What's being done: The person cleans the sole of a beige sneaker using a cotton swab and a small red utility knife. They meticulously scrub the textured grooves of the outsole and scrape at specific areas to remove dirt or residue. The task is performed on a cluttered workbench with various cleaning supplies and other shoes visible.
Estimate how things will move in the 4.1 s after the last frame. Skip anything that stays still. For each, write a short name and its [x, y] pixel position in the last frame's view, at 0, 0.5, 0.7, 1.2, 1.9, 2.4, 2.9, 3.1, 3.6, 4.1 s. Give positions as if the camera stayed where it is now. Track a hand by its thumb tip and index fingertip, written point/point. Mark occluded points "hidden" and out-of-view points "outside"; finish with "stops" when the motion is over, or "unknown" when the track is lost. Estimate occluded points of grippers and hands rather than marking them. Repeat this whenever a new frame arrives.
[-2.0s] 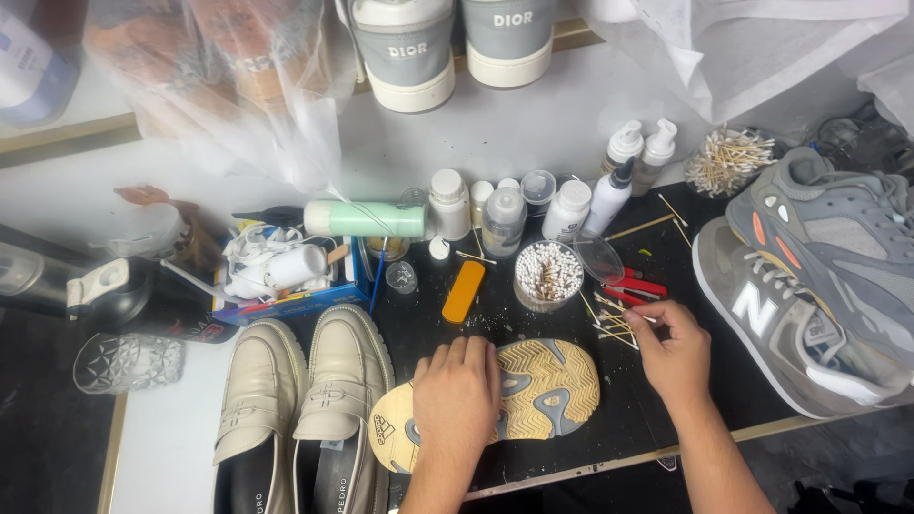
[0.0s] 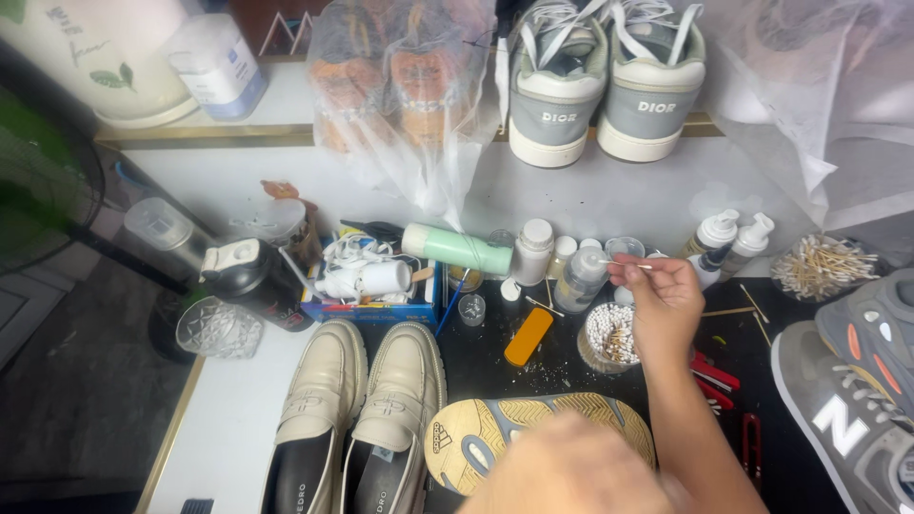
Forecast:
wooden cotton swab: [627, 264] [625, 257] [624, 258] [653, 309] [612, 394] [604, 404] [607, 406] [607, 413] [602, 402] [603, 402]
left hand: [604, 506]/[633, 486] [545, 400]/[541, 386] stops
right hand: [631, 266]/[644, 262] [627, 260]/[638, 259] [624, 260]/[635, 259] [641, 314]/[656, 312] [607, 400]/[612, 390] [602, 408]/[603, 398] [601, 413]/[602, 405] [602, 420]/[602, 412] [603, 413]/[603, 405] [604, 413]/[604, 406]

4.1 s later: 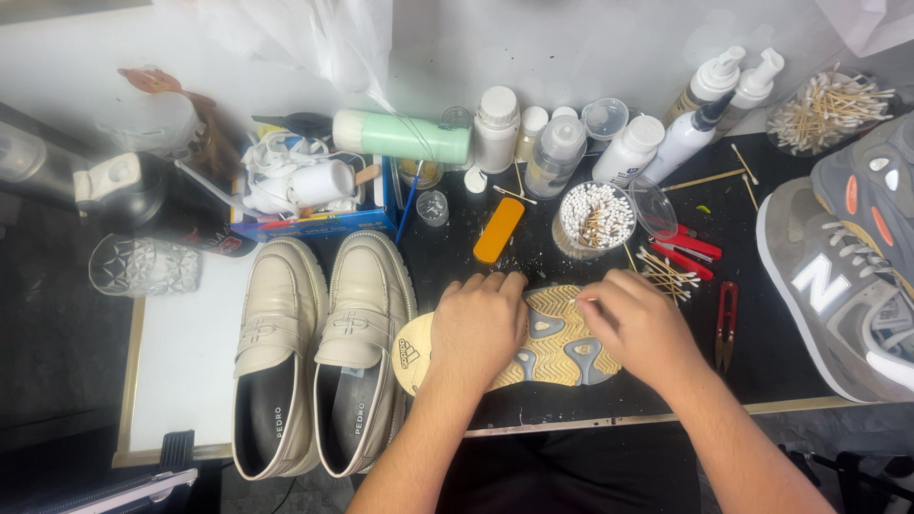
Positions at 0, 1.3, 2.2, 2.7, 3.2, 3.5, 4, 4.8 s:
wooden cotton swab: [584, 300] [628, 296] [626, 286] [626, 287] [623, 289] [622, 288] [620, 286] [596, 130]
left hand: [518, 301]/[515, 287] [581, 141]/[575, 113] [594, 130]/[580, 108] [591, 131]/[580, 106] [583, 135]/[578, 110] [588, 133]/[574, 94] [529, 272]/[507, 278] [508, 259]/[496, 279]
right hand: [585, 312]/[585, 304] [617, 294]/[614, 290] [614, 286]/[609, 284] [615, 285]/[610, 285] [613, 289]/[608, 287] [613, 287]/[608, 284] [611, 283]/[607, 276] [588, 134]/[593, 129]

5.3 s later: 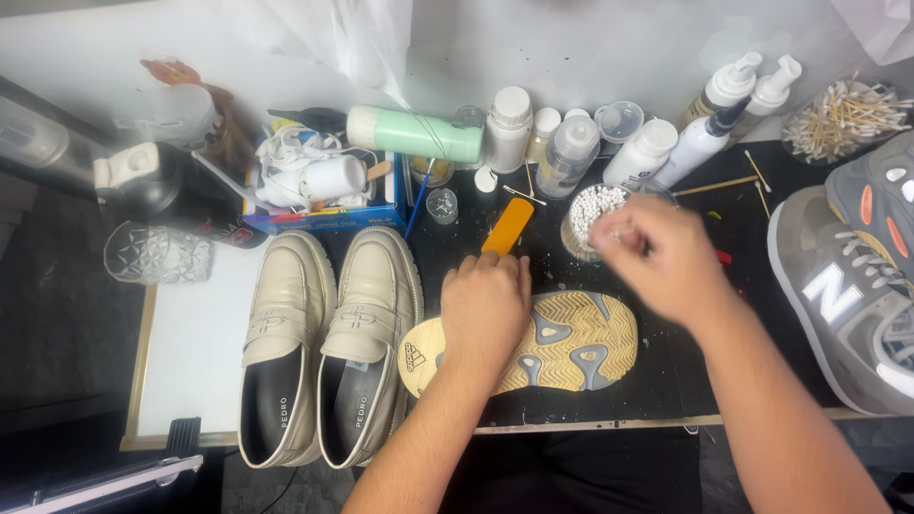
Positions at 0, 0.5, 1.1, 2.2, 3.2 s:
wooden cotton swab: [611, 236] [593, 309] [589, 310] [597, 299] [589, 304]
right hand: [603, 237]/[603, 231] [589, 317]/[590, 308] stops

